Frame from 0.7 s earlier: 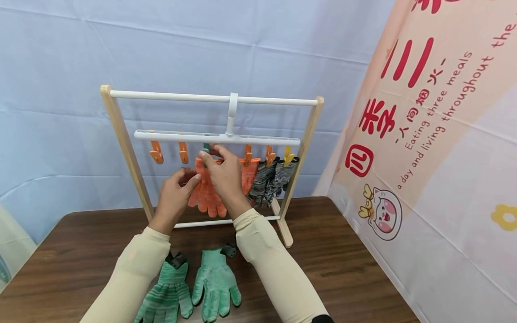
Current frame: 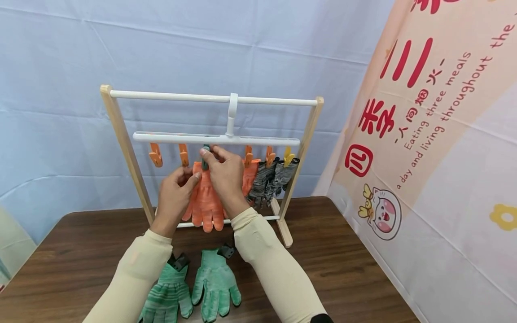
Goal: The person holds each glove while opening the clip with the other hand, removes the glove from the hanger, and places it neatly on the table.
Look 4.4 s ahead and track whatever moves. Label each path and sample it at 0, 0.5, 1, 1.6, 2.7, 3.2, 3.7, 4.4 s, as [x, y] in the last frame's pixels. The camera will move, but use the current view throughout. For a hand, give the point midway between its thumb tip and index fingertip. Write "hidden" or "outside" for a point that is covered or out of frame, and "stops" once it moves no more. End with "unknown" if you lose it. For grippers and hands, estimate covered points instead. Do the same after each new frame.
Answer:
orange glove: [204, 200] [205, 215] [219, 243] [237, 270] [242, 274] stops
left hand: [207, 173] [205, 191] [221, 214] [237, 234] [242, 238] [242, 242] [241, 246] [237, 236]

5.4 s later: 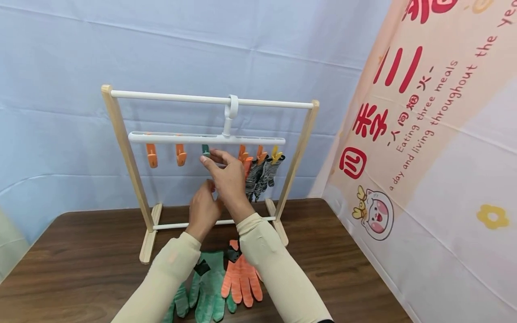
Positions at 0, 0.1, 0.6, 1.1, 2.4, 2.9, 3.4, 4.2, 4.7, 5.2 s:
orange glove: [246, 168] [246, 168] [246, 168] [241, 179] [238, 189] [236, 190] [237, 192] [233, 198] [227, 206] [239, 224]
left hand: [227, 190] [228, 190] [233, 181] [237, 178] [238, 173] [238, 174] [239, 175] [230, 185] [224, 190] [237, 209]
right hand: [211, 153] [212, 154] [230, 150] [255, 150] [251, 151] stops

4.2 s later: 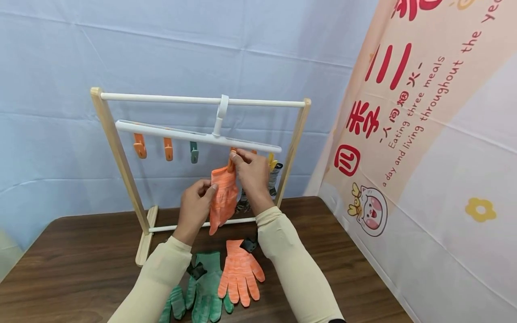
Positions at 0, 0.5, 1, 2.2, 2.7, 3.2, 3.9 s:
orange glove: [224, 196] [219, 204] [232, 222] [271, 275] stops
left hand: [223, 185] [218, 190] [232, 209] [269, 240] [268, 244] [262, 244] [258, 235]

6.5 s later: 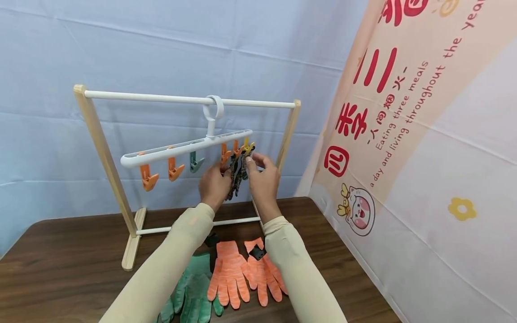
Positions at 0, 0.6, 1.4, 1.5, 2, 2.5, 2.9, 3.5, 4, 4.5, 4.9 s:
gray striped glove: [234, 177] [232, 186] [231, 189] [232, 190] [231, 198] [211, 206] [180, 215] [142, 231] [102, 247] [94, 249] [103, 247]
left hand: [236, 169] [235, 176] [237, 175] [237, 176] [233, 181] [213, 189] [182, 193] [141, 205] [99, 221] [91, 226] [101, 227]

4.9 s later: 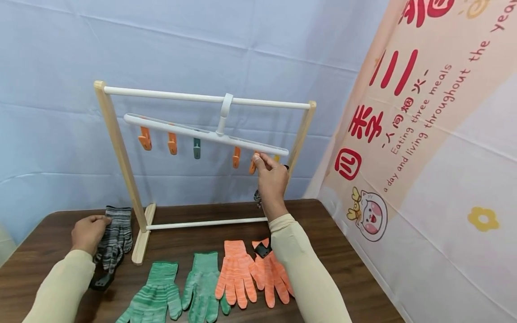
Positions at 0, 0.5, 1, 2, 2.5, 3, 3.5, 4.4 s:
gray striped glove: [115, 236] [117, 240] [115, 242] [108, 244] stops
left hand: [113, 217] [112, 222] [110, 226] [136, 203] [156, 205] [187, 207] [219, 208] [231, 206]
right hand: [262, 154] [262, 154] [261, 154] [264, 154] [268, 154] [271, 155] [284, 158] [279, 151]

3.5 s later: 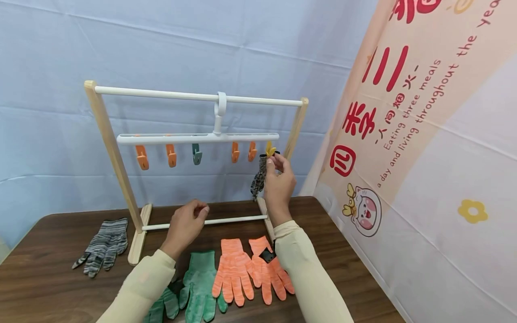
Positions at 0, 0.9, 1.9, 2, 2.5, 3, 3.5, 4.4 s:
gray striped glove: [259, 177] [259, 177] [259, 177] [259, 177] [259, 177] [239, 178] [247, 182] [249, 190]
white hanger with colored clips: [211, 138] [211, 140] [212, 142] [212, 142] [207, 142] [201, 137] stops
left hand: [215, 207] [226, 205] [225, 203] [228, 202] [235, 196] [236, 188] [242, 186] [257, 179]
right hand: [277, 156] [273, 149] [263, 141] [263, 142] [262, 149] [263, 157] [268, 162] [266, 163]

